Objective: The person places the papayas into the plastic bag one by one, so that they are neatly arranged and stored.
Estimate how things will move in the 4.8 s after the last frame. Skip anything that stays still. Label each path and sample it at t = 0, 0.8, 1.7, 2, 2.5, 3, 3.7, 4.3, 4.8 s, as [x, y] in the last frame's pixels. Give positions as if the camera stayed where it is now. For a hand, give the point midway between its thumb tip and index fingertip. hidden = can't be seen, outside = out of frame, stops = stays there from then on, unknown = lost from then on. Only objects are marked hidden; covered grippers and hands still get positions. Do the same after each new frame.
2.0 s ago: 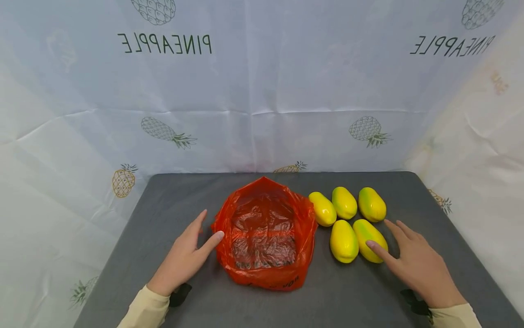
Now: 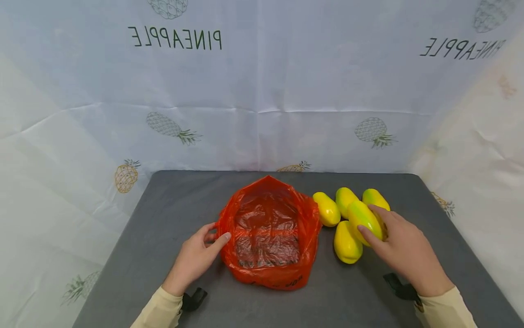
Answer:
yellow papaya: [365, 222] [303, 199] [254, 208] [250, 209] [249, 210] [248, 210] [254, 212] stops
right hand: [365, 220] [302, 195] [250, 207] [246, 209] [245, 209] [245, 211] [284, 209] [339, 232] [348, 237]

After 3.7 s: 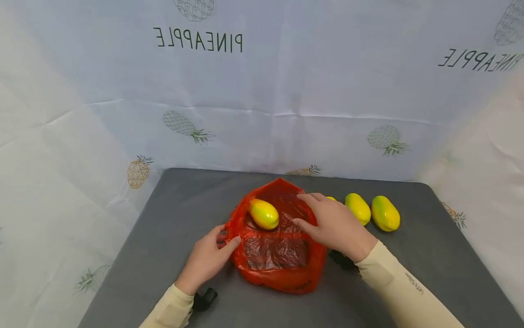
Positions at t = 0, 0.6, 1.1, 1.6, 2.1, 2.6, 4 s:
yellow papaya: [356, 246] [356, 246] [360, 247] [359, 247] [358, 247] [357, 247] [356, 218]
right hand: [296, 211] [350, 237] [359, 242] [358, 242] [357, 242] [356, 243] [352, 214]

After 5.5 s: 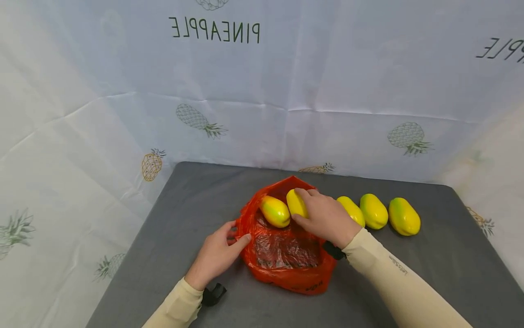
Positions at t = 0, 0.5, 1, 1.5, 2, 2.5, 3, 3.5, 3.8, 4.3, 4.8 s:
right hand: [296, 205] [294, 202] [290, 201] [290, 201] [292, 200] [318, 199] [382, 197] [412, 201] [414, 205] [411, 208] [410, 209]

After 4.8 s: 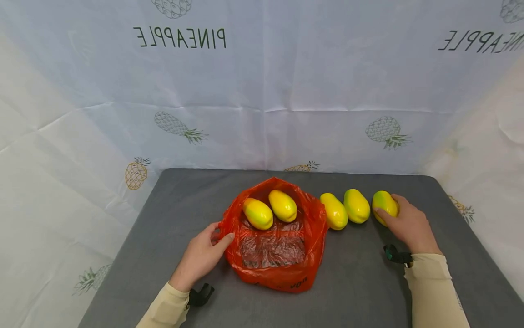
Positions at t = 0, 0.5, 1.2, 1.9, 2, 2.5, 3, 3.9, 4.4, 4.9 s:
yellow papaya: [385, 207] [387, 208] [389, 204] [354, 199] [346, 197] [302, 206] [265, 227] [249, 244] stops
right hand: [390, 203] [392, 203] [394, 199] [355, 195] [345, 195] [299, 203] [262, 225] [243, 246] stops

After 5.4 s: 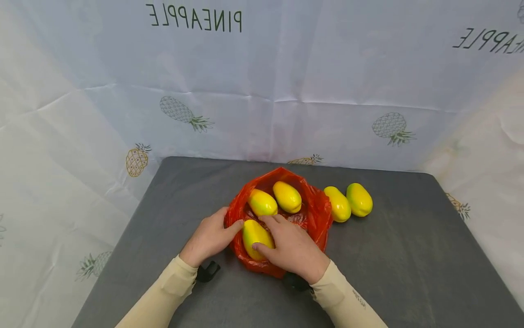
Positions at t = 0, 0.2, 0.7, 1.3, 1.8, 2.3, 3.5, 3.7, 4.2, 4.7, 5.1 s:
yellow papaya: [359, 200] [359, 200] [359, 200] [359, 200] [359, 200] [367, 197] [370, 197] [371, 197] [373, 195] [377, 194] [378, 192]
right hand: [255, 233] [274, 218] [340, 188] [364, 186] [366, 190] [365, 192] [368, 192] [370, 192] [371, 192] [376, 191] [375, 187]

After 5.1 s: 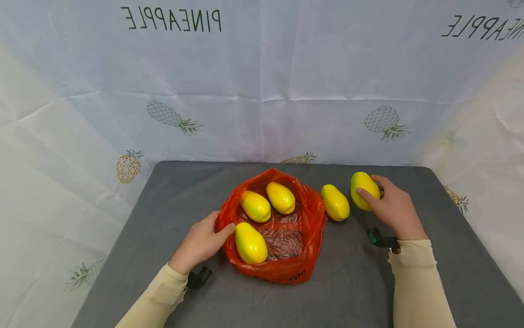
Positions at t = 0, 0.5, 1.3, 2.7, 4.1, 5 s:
yellow papaya: [365, 190] [350, 190] [302, 198] [281, 241] [284, 247] [286, 248]
right hand: [369, 184] [350, 185] [298, 196] [277, 245] [279, 241] [332, 187]

